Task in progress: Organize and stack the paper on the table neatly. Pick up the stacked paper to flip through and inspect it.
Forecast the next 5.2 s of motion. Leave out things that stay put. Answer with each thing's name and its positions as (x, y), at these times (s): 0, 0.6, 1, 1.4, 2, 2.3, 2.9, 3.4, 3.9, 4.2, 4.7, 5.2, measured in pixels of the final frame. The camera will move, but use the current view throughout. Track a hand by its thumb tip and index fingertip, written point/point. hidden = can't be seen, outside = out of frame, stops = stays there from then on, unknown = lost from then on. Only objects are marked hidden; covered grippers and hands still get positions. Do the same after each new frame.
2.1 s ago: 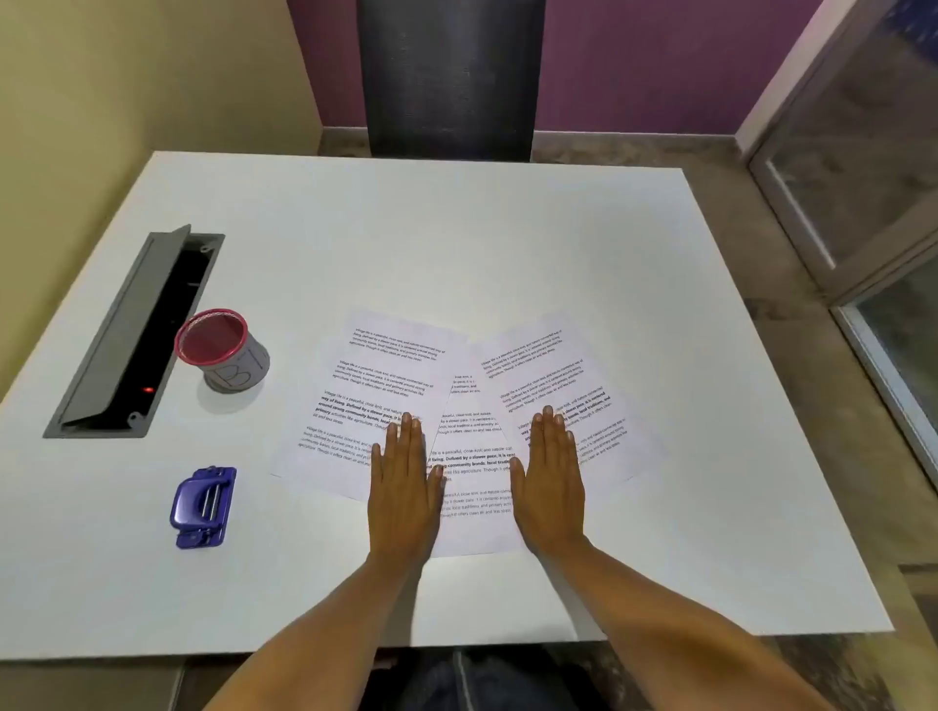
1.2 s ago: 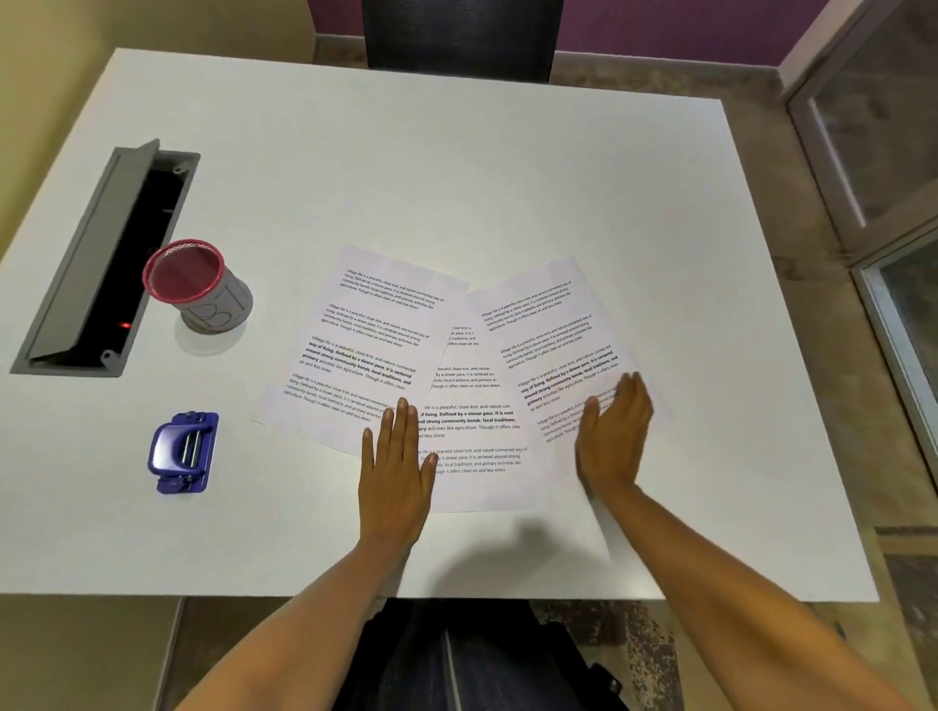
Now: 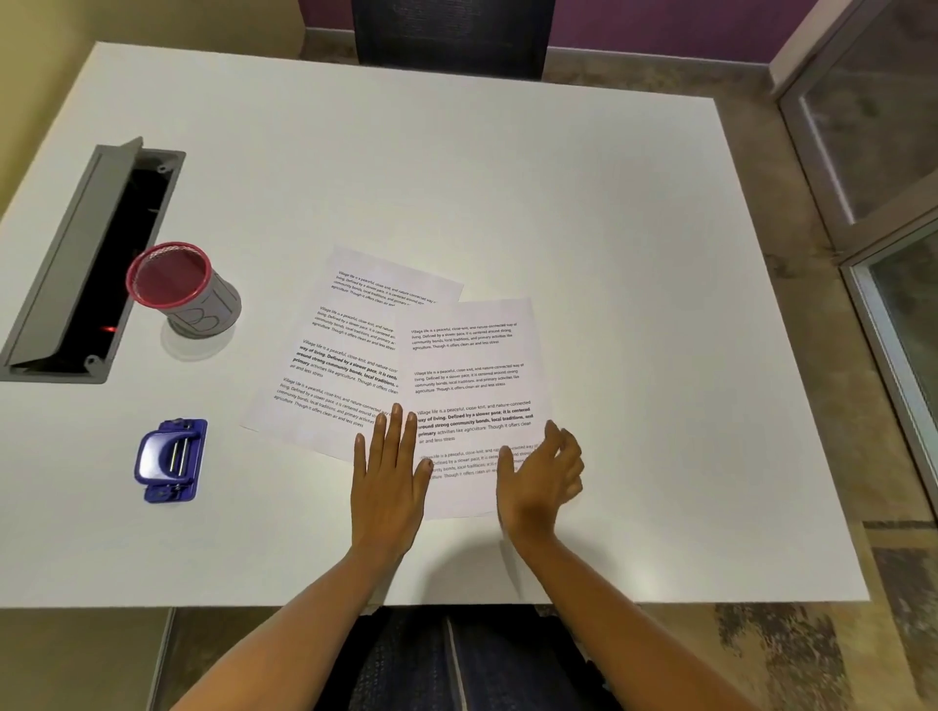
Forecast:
printed paper sheet: (472, 402) (465, 398) (469, 401) (522, 383) (421, 346) (390, 355) (386, 354) (405, 360) (451, 335) (462, 301) (500, 315) (505, 316)
printed paper sheet: (352, 356) (352, 356) (352, 356) (352, 356) (313, 351) (299, 361) hidden hidden hidden hidden hidden hidden
left hand: (423, 458)/(404, 416) (423, 460)/(403, 416) (419, 457)/(405, 416) (408, 448)/(394, 408) (241, 369)/(274, 366) (280, 373)/(290, 390) (348, 402)/(315, 378) (351, 406)/(339, 388) (361, 345)/(363, 344) (384, 297)/(385, 276) (409, 296)/(413, 287) (399, 318)/(416, 320)
right hand: (507, 450)/(554, 428) (474, 423)/(511, 426) (528, 431)/(534, 424) (597, 418)/(601, 409) (488, 388)/(493, 380) (438, 389)/(445, 376) (415, 388)/(446, 377) (471, 382)/(465, 371) (538, 361)/(530, 345) (551, 335)/(552, 314) (566, 331)/(592, 295) (569, 337)/(583, 319)

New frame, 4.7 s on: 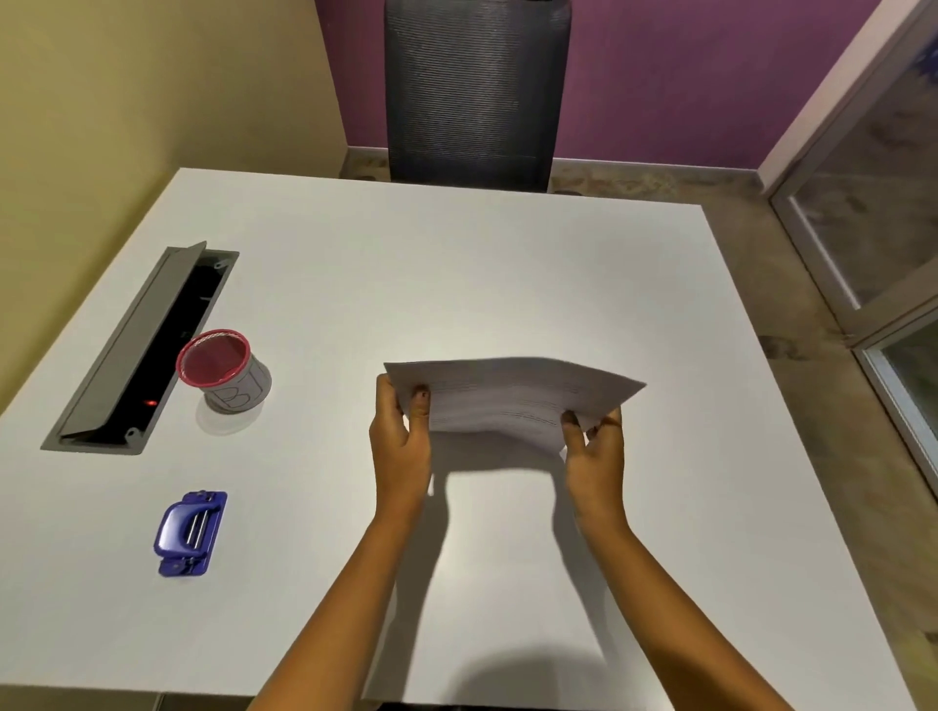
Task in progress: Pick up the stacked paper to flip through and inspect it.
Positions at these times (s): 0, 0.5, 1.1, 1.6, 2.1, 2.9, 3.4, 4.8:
printed paper sheet: (501, 400) (506, 402) (499, 409) (490, 415) (441, 382) (433, 399) (463, 416) (489, 431)
left hand: (420, 383)/(424, 376) (411, 402)/(425, 404) (406, 421)/(416, 425) (398, 430)/(411, 424) (377, 428)/(392, 416) (346, 447)/(351, 441) (341, 423)/(341, 409) (384, 458)/(381, 442)
right hand: (564, 415)/(588, 382) (567, 420)/(579, 404) (550, 439)/(563, 417) (550, 447)/(559, 434) (514, 472)/(534, 462) (517, 466)/(521, 446) (568, 437)/(572, 414) (572, 492)/(577, 476)

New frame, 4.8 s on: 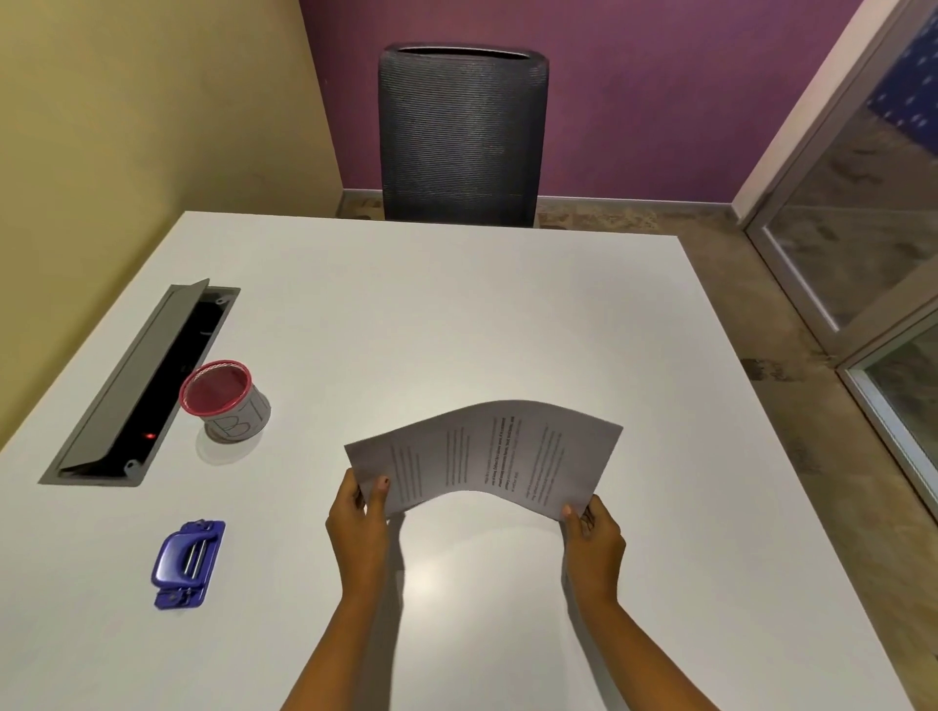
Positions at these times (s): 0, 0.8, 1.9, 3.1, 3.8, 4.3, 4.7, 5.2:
printed paper sheet: (484, 452) (485, 437) (475, 414) (491, 453) (486, 453) (465, 416) (434, 428) (462, 454)
left hand: (382, 480)/(379, 464) (383, 479)/(387, 473) (384, 442)/(397, 446) (415, 478)/(419, 458) (407, 482)/(413, 486) (408, 466)/(410, 462) (355, 485)/(357, 480) (342, 458)/(342, 473)
right hand: (567, 510)/(571, 495) (535, 492)/(531, 472) (541, 446)/(540, 438) (550, 474)/(550, 456) (551, 491)/(550, 481) (490, 516)/(490, 506) (532, 488)/(533, 472) (575, 468)/(571, 456)

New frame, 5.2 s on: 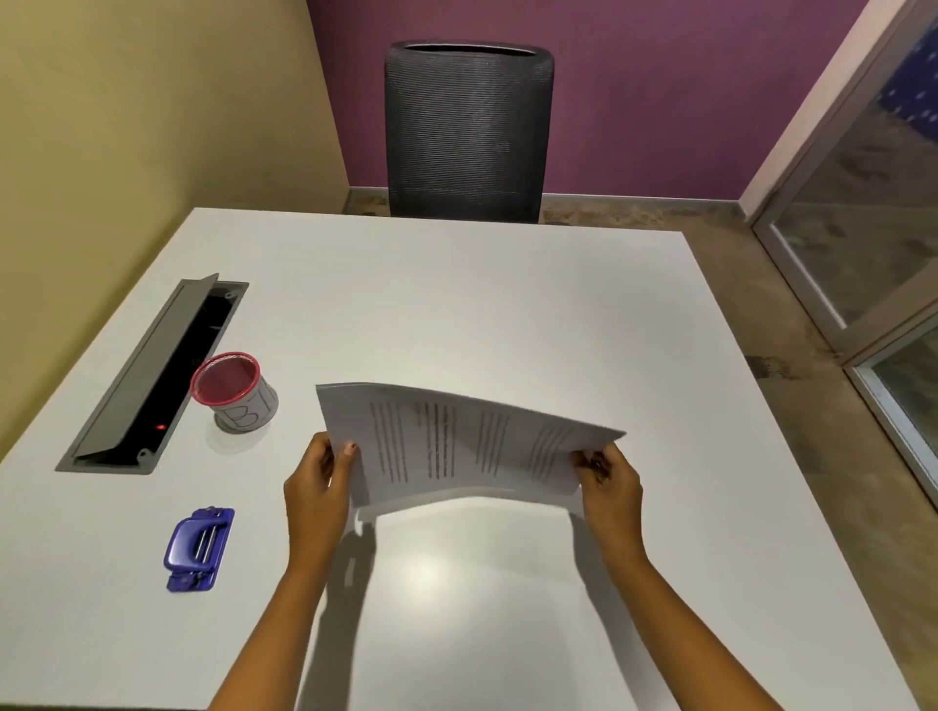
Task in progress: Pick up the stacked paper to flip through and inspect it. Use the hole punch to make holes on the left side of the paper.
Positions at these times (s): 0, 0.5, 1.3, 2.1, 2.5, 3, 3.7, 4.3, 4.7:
printed paper sheet: (466, 443) (472, 441) (472, 442) (466, 427) (473, 428) (472, 450) (460, 471) (462, 475) (469, 486)
blue hole punch: (198, 548) (198, 548) (198, 548) (198, 548) (198, 548) (198, 548) (200, 547) (272, 524) (354, 493)
left hand: (348, 446)/(348, 460) (362, 468)/(371, 473) (364, 476)/(373, 471) (373, 467)/(375, 447) (411, 500)/(409, 480) (336, 529)/(330, 512) (183, 535)/(157, 549) (254, 505)/(257, 520) (343, 477)/(341, 496)
right hand: (577, 458)/(573, 446) (572, 477)/(566, 477) (574, 485)/(566, 482) (548, 471)/(547, 464) (506, 479)/(507, 462) (526, 487)/(523, 465) (516, 496)/(513, 485) (517, 499)/(513, 482) (527, 508)/(521, 497)

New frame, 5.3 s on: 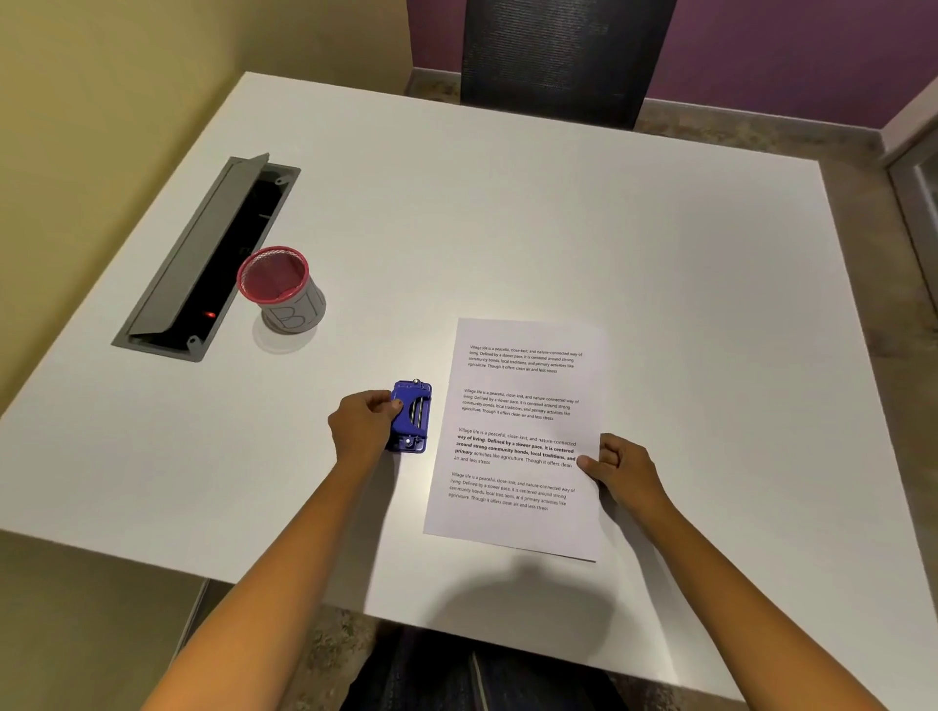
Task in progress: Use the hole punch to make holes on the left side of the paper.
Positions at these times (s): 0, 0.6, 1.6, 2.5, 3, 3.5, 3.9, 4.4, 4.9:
printed paper sheet: (519, 432) (499, 426) (485, 425) (484, 426) stops
right hand: (578, 464)/(586, 466) (558, 457)/(571, 461) (546, 453)/(549, 448) (558, 441)/(559, 437) (558, 452)/(561, 449) stops

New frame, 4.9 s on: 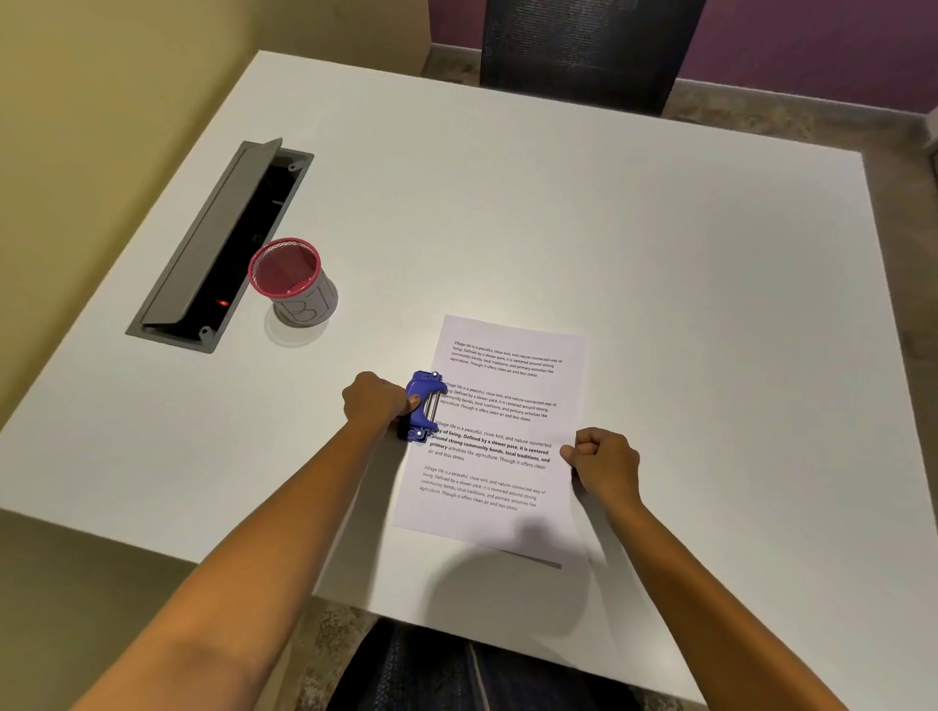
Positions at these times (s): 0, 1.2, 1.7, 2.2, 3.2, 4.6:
printed paper sheet: (494, 434) (495, 432) (496, 431) (495, 432) (501, 434) (555, 454)
left hand: (414, 398)/(392, 401) (399, 399)/(386, 398) (399, 405)/(390, 400) (410, 393)/(393, 396) (412, 400)/(409, 401) (477, 418)/(476, 408)
right hand: (568, 453)/(576, 457) (572, 454)/(582, 456) (570, 453)/(574, 455) (575, 458)/(584, 460) (579, 466)/(585, 466) (645, 459)/(649, 462)

